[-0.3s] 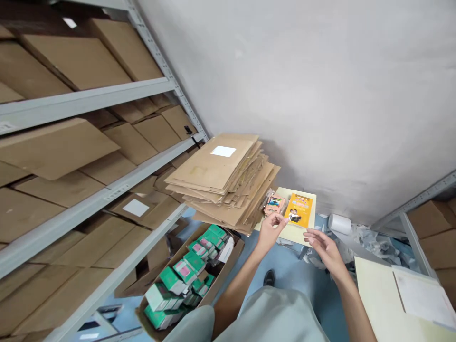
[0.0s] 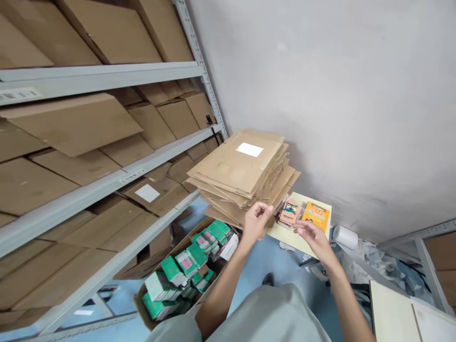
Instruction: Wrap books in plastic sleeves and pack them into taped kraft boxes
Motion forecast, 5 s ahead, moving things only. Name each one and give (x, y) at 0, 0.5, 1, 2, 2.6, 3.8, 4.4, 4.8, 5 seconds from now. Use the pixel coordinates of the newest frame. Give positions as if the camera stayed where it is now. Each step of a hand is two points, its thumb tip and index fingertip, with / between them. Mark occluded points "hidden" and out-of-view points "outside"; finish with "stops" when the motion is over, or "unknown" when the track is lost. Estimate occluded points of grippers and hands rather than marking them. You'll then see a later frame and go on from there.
small kraft cardboard box with white label: hidden hidden hidden (346, 212) outside outside outside outside outside
left hand: (273, 207)/(268, 212) (223, 197)/(228, 191) (227, 192)/(233, 185) (327, 236)/(324, 233) outside outside outside outside outside
right hand: (298, 229)/(295, 225) (244, 189)/(247, 192) (246, 177)/(251, 188) (398, 289)/(389, 294) outside outside outside outside outside

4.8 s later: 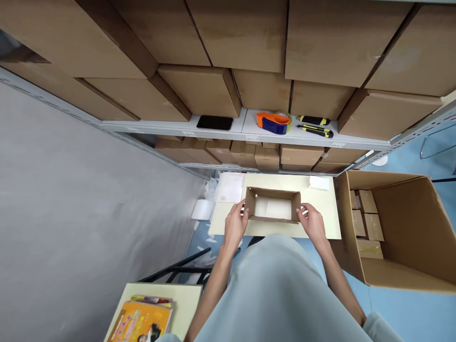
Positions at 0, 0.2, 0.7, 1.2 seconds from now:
left hand: (246, 209)/(247, 200) (246, 210)/(247, 200) (245, 212)/(249, 200) (258, 216)/(260, 210)
right hand: (298, 209)/(298, 207) (296, 206)/(297, 203) (298, 182)/(299, 183) (289, 192)/(294, 188)

